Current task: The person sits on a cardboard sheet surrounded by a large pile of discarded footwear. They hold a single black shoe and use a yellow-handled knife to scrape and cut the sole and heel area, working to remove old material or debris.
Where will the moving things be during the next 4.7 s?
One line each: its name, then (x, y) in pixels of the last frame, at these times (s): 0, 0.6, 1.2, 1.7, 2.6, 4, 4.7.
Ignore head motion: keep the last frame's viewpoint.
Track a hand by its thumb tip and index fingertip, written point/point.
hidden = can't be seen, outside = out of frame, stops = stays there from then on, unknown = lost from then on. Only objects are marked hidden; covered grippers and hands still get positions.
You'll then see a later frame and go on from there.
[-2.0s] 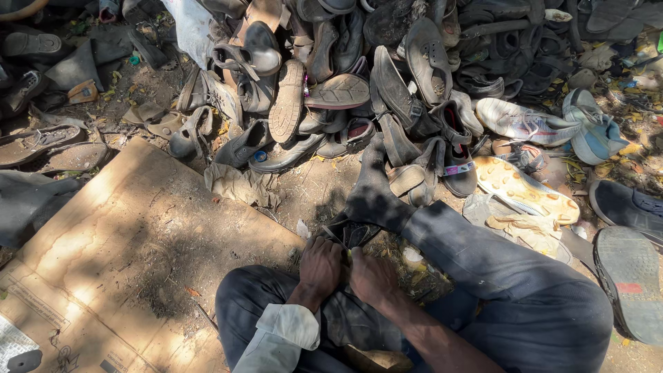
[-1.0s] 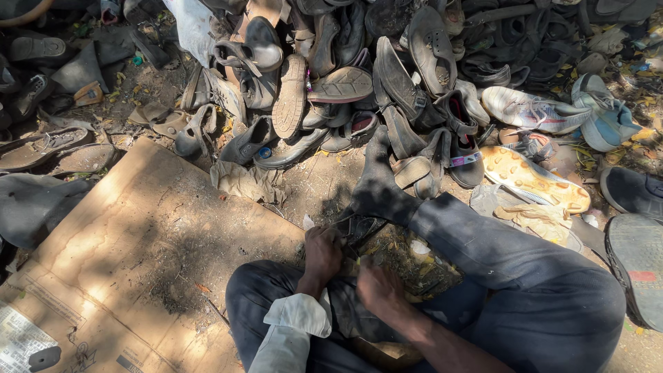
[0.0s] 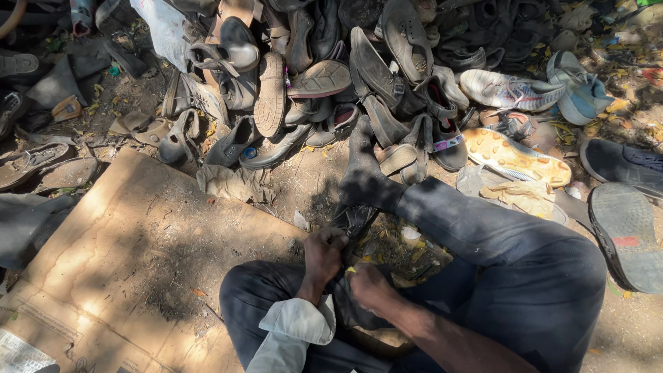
yellow-handled knife: (351, 269) (382, 255) (391, 287) (379, 265) (385, 232) (350, 244) (359, 259)
black shoe with reddish lining: (350, 223) (362, 222) (373, 220) (379, 229) (320, 239) (314, 233) (330, 221)
left hand: (345, 237)/(343, 235) (387, 243)/(377, 241) (393, 227)/(384, 235) (386, 219)/(381, 227) (374, 230)/(368, 225) (341, 208)/(344, 209) (355, 220)/(345, 213)
right hand: (352, 274)/(351, 280) (379, 274)/(381, 278) (388, 294)/(392, 297) (364, 277)/(364, 282) (385, 238)/(393, 244) (349, 254)/(346, 263) (362, 265)/(359, 275)

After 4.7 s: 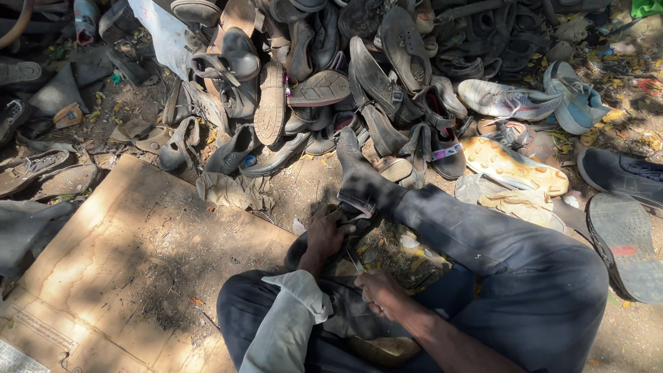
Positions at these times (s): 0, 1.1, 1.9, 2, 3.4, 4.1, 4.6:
yellow-handled knife: (359, 267) (343, 307) (358, 272) (358, 272) (374, 280) (380, 275) (356, 281)
black shoe with reddish lining: (329, 230) (340, 229) (345, 218) (343, 213) (357, 226) (355, 223) (328, 227)
left hand: (354, 229)/(345, 222) (349, 216)/(347, 224) (360, 240)/(337, 211) (361, 233)/(334, 211) (352, 222)/(349, 224) (343, 224)/(352, 226) (308, 239)/(294, 235)
right hand: (363, 274)/(360, 284) (345, 315)/(341, 335) (359, 268)/(352, 276) (362, 262)/(358, 269) (376, 310)/(380, 302) (374, 283)/(370, 292) (358, 290)/(362, 291)

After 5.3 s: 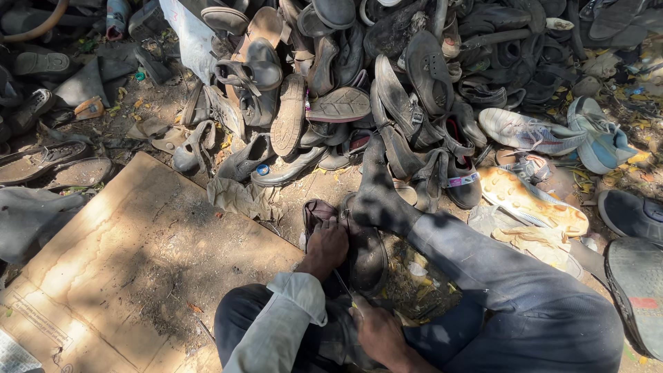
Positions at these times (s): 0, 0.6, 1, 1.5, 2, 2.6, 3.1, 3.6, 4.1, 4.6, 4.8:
yellow-handled knife: (350, 295) hidden hidden hidden hidden (407, 278) (415, 267) (420, 279) (403, 274) (389, 261) (385, 273)
black shoe with reddish lining: (325, 228) (324, 224) (323, 226) (326, 235) (324, 251) (298, 254) (361, 262) (359, 265) (357, 263) (349, 252) (330, 235)
left hand: (342, 230)/(336, 223) (343, 221)/(338, 228) (343, 225)/(337, 227) (345, 234)/(340, 239) (335, 245)/(331, 247) (285, 228)/(282, 227) (384, 254)/(364, 224) (385, 266)/(363, 236) (398, 281)/(372, 234) (366, 258)/(349, 235) (327, 234)/(320, 235)
right hand: (351, 310)/(354, 296) (362, 238)/(356, 221) (368, 250)/(364, 244) (381, 275)/(372, 259) (396, 304)/(375, 281) (418, 293)/(413, 280) (424, 274)/(416, 264) (430, 291)/(429, 286) (408, 277)/(399, 264) (396, 270)/(387, 255) (391, 279)/(383, 267)

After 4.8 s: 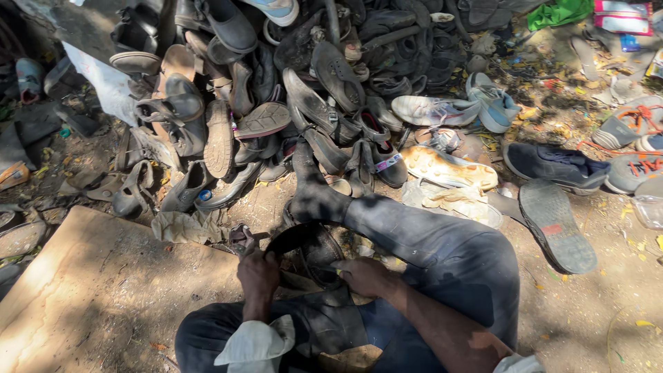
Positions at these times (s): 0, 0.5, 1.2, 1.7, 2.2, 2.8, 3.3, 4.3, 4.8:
yellow-handled knife: (336, 270) (332, 271) (348, 248) (341, 243) (337, 257) (340, 262) (351, 248) (331, 257) (322, 263)
black shoe with reddish lining: (275, 249) (373, 198) hidden hidden hidden hidden hidden hidden hidden
dusty black lace-up shoe: (327, 151) (327, 151) (327, 151) (327, 151) (314, 144) (265, 230) (275, 237) (299, 237) (297, 241)
left hand: (270, 248)/(265, 251) (389, 257)/(381, 254) (312, 245)/(307, 257) (95, 179)/(104, 174) (343, 155)/(343, 151) (278, 268)/(275, 256) (292, 271)/(292, 270) (300, 252)/(302, 251) (299, 256)/(299, 257)
right hand: (341, 275)/(333, 266) (340, 276)/(335, 269) (354, 257)/(355, 245) (345, 250)/(344, 236) (341, 266)/(339, 253) (341, 271)/(339, 257) (355, 257)/(353, 242) (339, 263)/(342, 256) (331, 273)/(335, 270)

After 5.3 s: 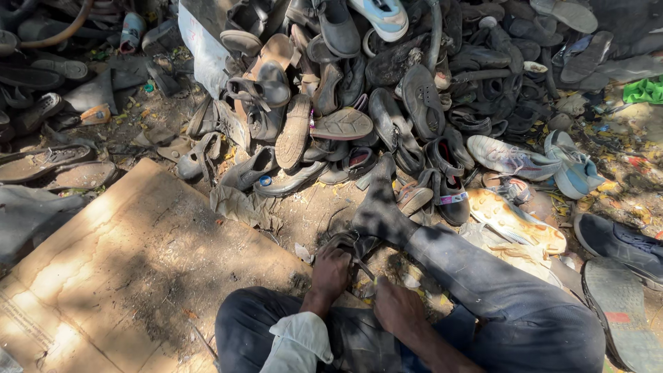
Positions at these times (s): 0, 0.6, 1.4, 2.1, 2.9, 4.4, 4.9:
yellow-handled knife: (371, 276) (366, 276) (358, 284) (358, 323) (385, 302) (391, 283) (368, 282)
dusty black lace-up shoe: (350, 247) (352, 245) (349, 246) (356, 255) (380, 259) (335, 267) (325, 260)
left hand: (350, 265)/(350, 261) (353, 264)/(351, 258) (353, 262)/(350, 254) (342, 260)/(344, 257) (385, 295)/(381, 286) (379, 278)/(379, 271) (364, 242)/(358, 244)
right hand: (378, 294)/(383, 289) (372, 290)/(374, 284) (363, 291)/(359, 295) (353, 329)/(352, 334) (383, 306)/(376, 307) (390, 290)/(389, 295) (367, 284)/(369, 286)

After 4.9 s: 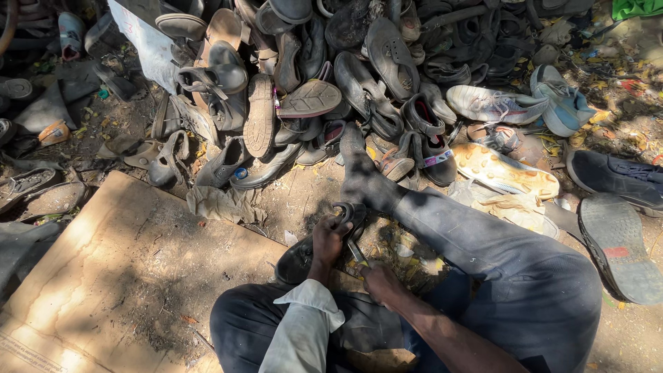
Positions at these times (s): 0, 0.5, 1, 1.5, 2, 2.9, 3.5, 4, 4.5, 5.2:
yellow-handled knife: (362, 260) (353, 266) (348, 263) (355, 246) (355, 274) (341, 316) (371, 289) (349, 299) (359, 257) (360, 240)
dusty black lace-up shoe: (314, 247) (312, 246) (311, 237) (332, 231) (338, 233) (342, 225) (351, 224) (351, 219) (319, 230) (311, 231)
left hand: (350, 223)/(344, 225) (338, 219)/(335, 223) (338, 233)/(332, 224) (342, 228)/(337, 226) (340, 222)/(338, 223) (355, 274)/(330, 253) (372, 256)/(369, 264) (364, 252)/(359, 261) (298, 248)/(287, 226) (333, 222)/(321, 212)
right hand: (361, 262)/(364, 263) (348, 266)/(354, 275) (352, 271)/(356, 282) (353, 249)/(361, 255) (352, 283)/(355, 298) (338, 315)/(337, 331) (364, 296)/(361, 305) (342, 301)/(336, 307) (360, 270)/(362, 254) (359, 258)/(356, 238)

